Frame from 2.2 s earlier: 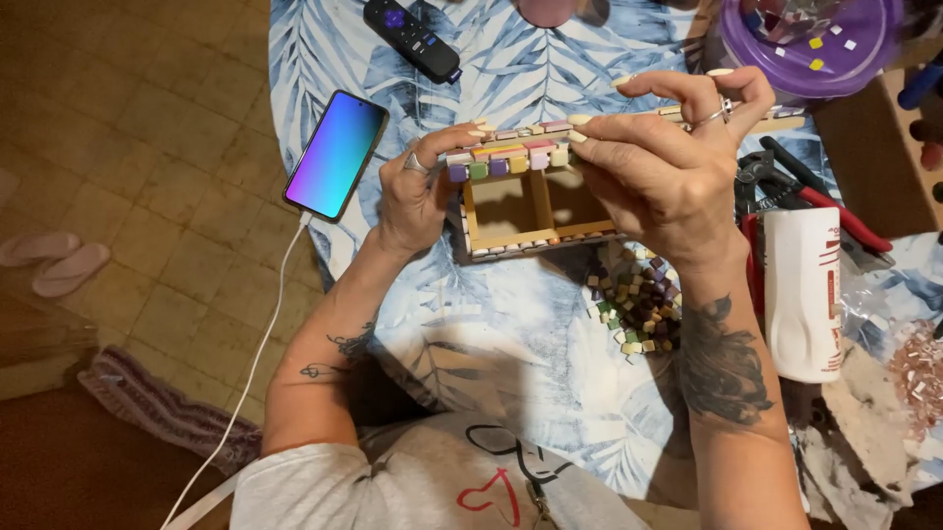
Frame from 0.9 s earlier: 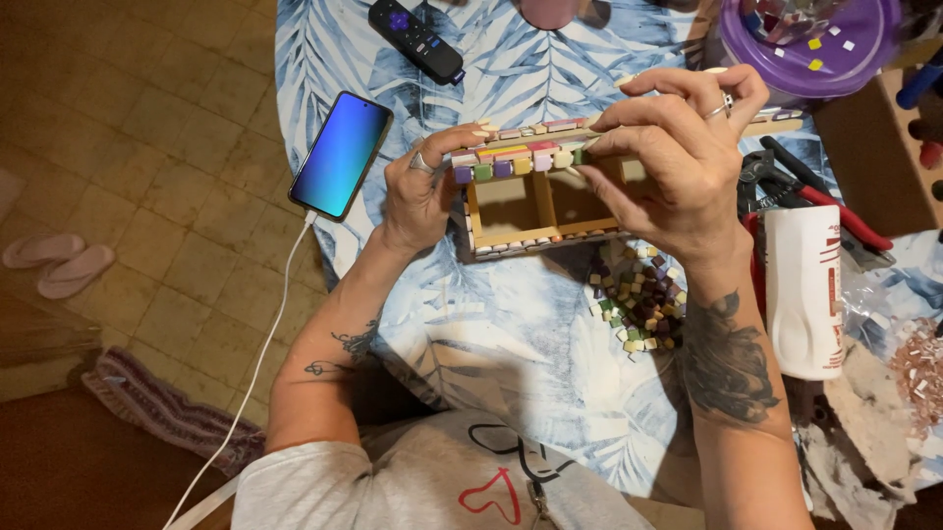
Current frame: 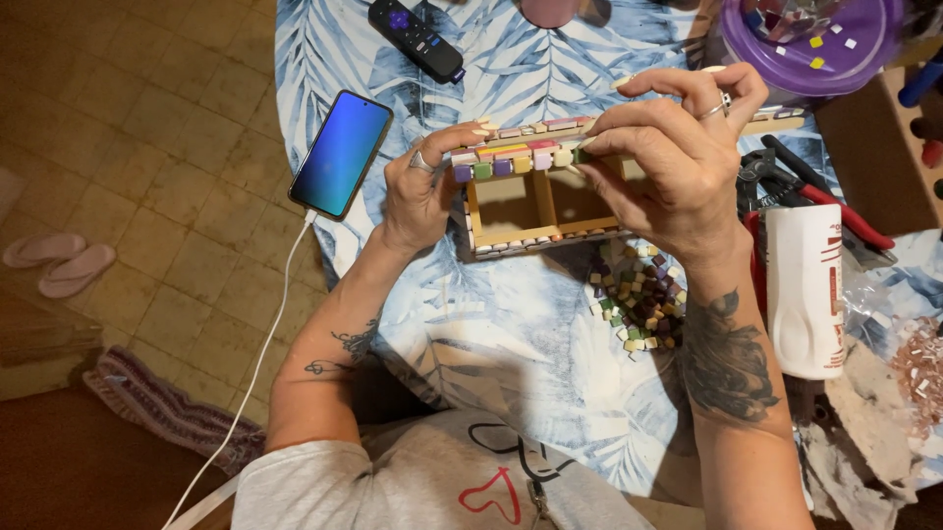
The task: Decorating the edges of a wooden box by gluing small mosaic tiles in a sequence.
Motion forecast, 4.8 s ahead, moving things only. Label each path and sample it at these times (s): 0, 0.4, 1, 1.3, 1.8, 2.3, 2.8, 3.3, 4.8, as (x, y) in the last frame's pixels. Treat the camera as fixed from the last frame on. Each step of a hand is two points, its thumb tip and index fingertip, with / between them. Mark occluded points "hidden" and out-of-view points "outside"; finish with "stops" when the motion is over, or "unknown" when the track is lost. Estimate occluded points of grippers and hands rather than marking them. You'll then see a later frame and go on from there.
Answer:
wooden mosaic box with hinged lid: (589, 184) (590, 185) (593, 186) (589, 186) (590, 185) (593, 187) (596, 188) (595, 188) (586, 203)
green mosaic tile: (582, 155) (583, 154) (583, 154) (584, 155) (585, 156) (585, 156) hidden hidden (577, 174)
right hand: (574, 148)/(596, 145) (573, 198)/(607, 119) (626, 269)/(606, 152) (618, 257)/(588, 153) (618, 248)/(584, 149) (582, 187)/(621, 116) (579, 158)/(582, 141) (573, 160)/(584, 146) (566, 173)/(580, 159)

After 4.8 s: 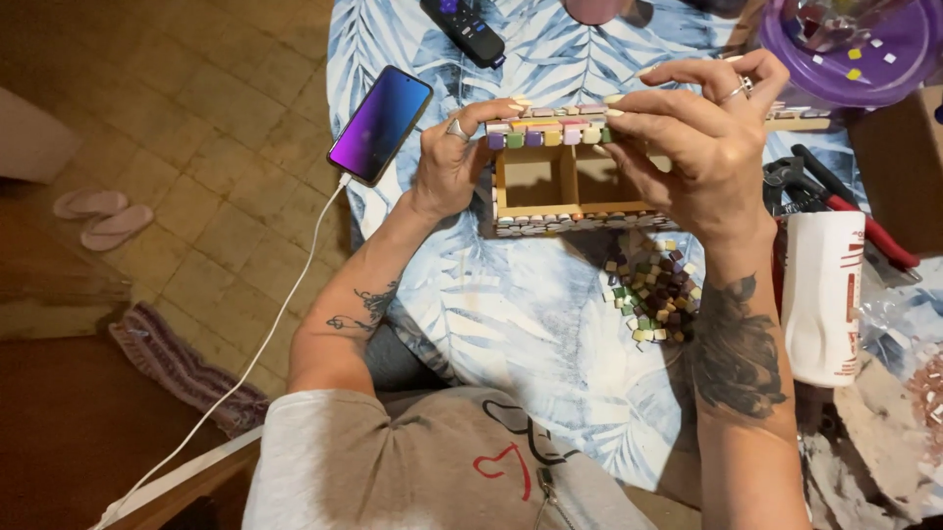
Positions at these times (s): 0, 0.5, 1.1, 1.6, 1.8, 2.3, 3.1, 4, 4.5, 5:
wooden mosaic box with hinged lid: (611, 169) (611, 171) (611, 174) (612, 176) (614, 175) (617, 175) (594, 187) (617, 191) (613, 187) (627, 191)
left hand: (492, 141)/(509, 110) (489, 141)/(509, 109) (489, 143)/(509, 112) (491, 144)/(509, 112) (492, 142)/(509, 112) (495, 142)/(514, 111) (434, 244)/(442, 205) (428, 239)/(443, 207) (492, 191)/(478, 119) (532, 164)/(536, 126)
right hand: (595, 129)/(610, 115) (599, 126)/(616, 123) (598, 128)/(611, 127) (599, 128)/(615, 128) (609, 170)/(636, 89) (696, 151)/(692, 108) (672, 232)/(683, 149) (695, 154)/(733, 104) (700, 155)/(727, 64) (727, 151)/(768, 72)

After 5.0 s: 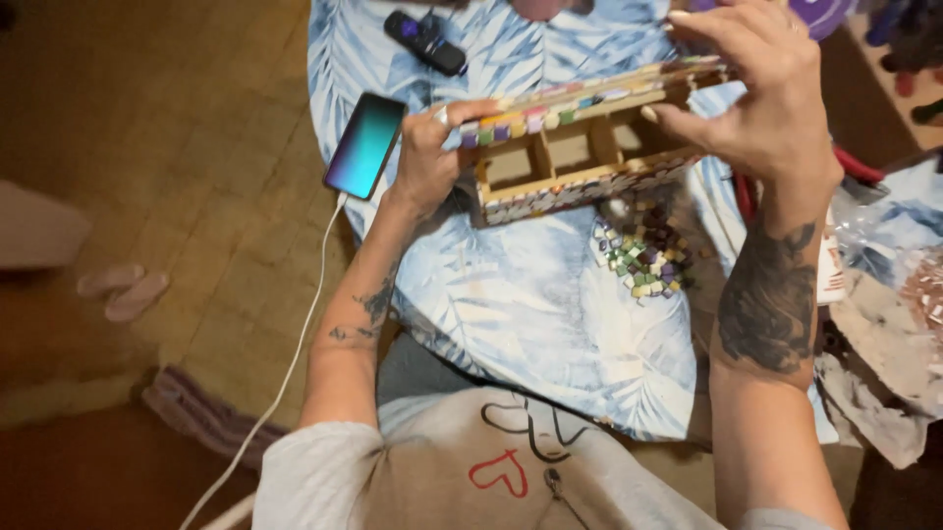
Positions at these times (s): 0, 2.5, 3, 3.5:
wooden mosaic box with hinged lid: (586, 147) (562, 115) stops
white glue bottle: (828, 265) hidden hidden outside
left hand: (498, 140)/(496, 106) (466, 95)/(460, 75) (465, 93)/(461, 74) (462, 97)/(460, 84)

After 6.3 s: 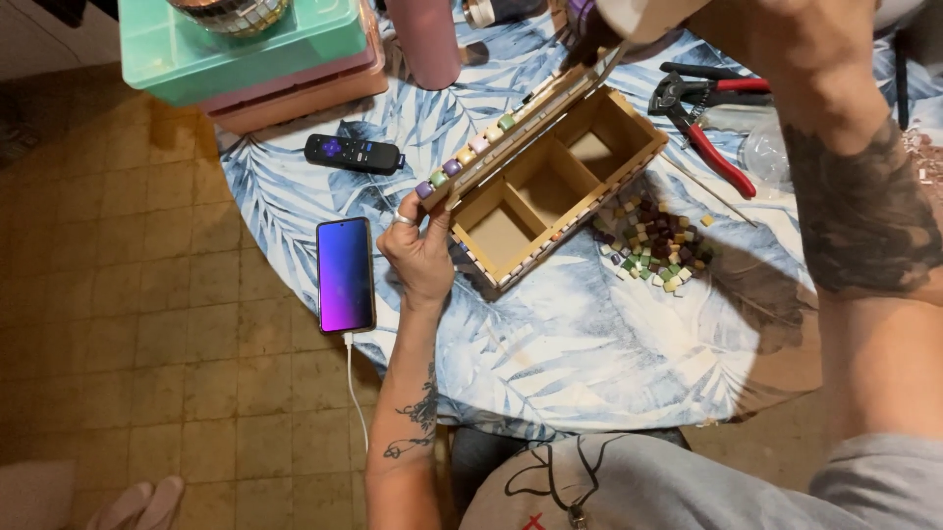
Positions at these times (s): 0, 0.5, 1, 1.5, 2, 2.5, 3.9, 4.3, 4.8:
wooden mosaic box with hinged lid: (547, 178) (547, 179) (545, 179) (560, 179) (559, 186) (542, 186) (524, 197) (522, 190) (513, 191)
white glue bottle: hidden hidden hidden (764, 184) (760, 210) (728, 211) stops
left hand: (444, 205)/(436, 194) (447, 203)/(430, 186) (444, 204)/(438, 187) (456, 202)/(451, 184) (459, 200)/(453, 185) (461, 204)/(455, 193) (426, 203)/(416, 189) (422, 203)/(411, 197) (413, 204)/(398, 189)

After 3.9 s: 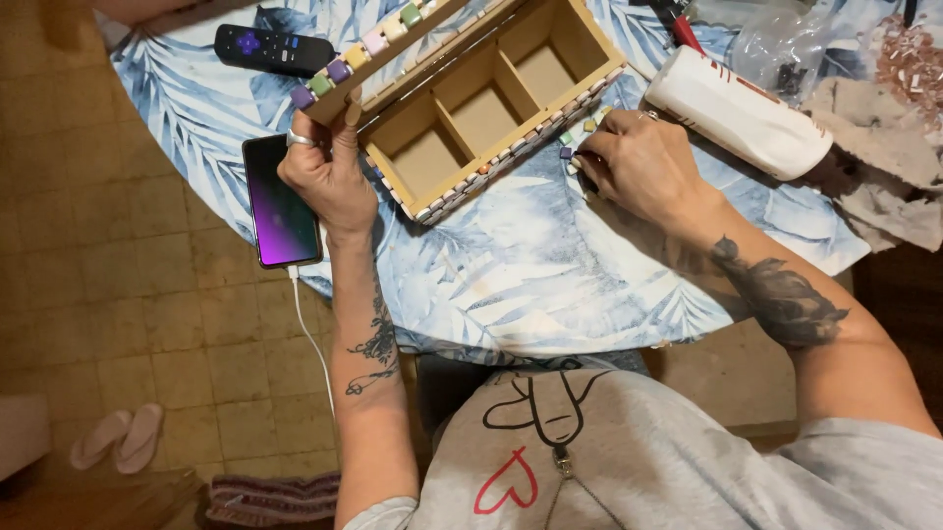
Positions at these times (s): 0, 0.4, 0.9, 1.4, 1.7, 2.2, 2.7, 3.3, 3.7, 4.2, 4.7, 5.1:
wooden mosaic box with hinged lid: (474, 96) (472, 88) (461, 88) stops
left hand: (354, 103)/(339, 84) (350, 104)/(337, 96) (340, 106)/(321, 86) stops
right hand: (583, 154)/(592, 148) (573, 166)/(585, 147) outside outside (421, 14)/outside (414, 13)/outside (407, 11)/outside (412, 20)/outside (412, 16)/outside (444, 48)/outside (454, 130)/outside (446, 125)/outside

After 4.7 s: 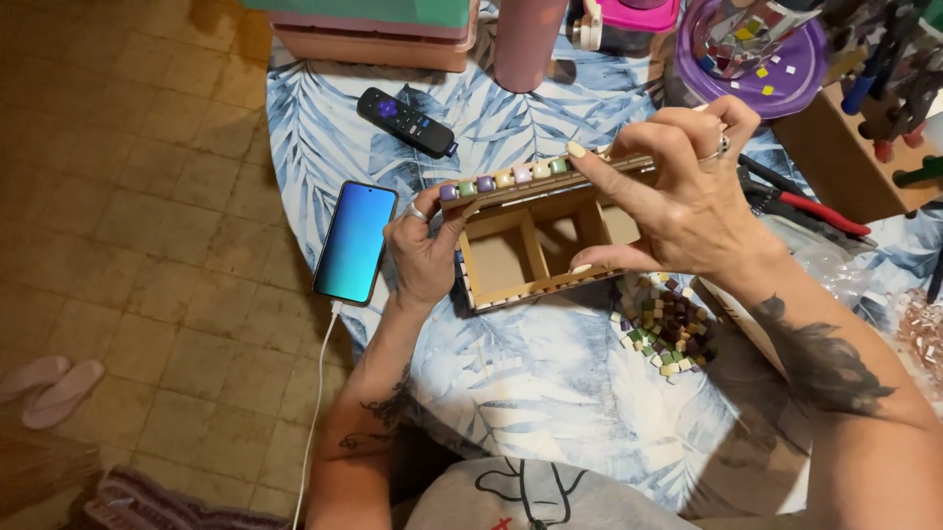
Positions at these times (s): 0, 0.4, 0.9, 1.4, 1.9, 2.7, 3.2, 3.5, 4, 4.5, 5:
white mosaic tile: hidden hidden hidden hidden hidden (665, 178) (605, 153) (596, 154) stops
left hand: (466, 208)/(454, 186) (467, 207)/(455, 186) (469, 207)/(457, 189) (481, 207)/(472, 196) (480, 207)/(470, 189) (467, 208)/(460, 187) stops
right hand: (573, 275)/(576, 152) (567, 269)/(573, 154) (722, 203)/(710, 141) (725, 316)/(739, 328) (652, 333)/(659, 317) (654, 183)/(678, 170) (606, 160)/(605, 132) (588, 158)/(591, 139) (579, 163)/(592, 141) stops

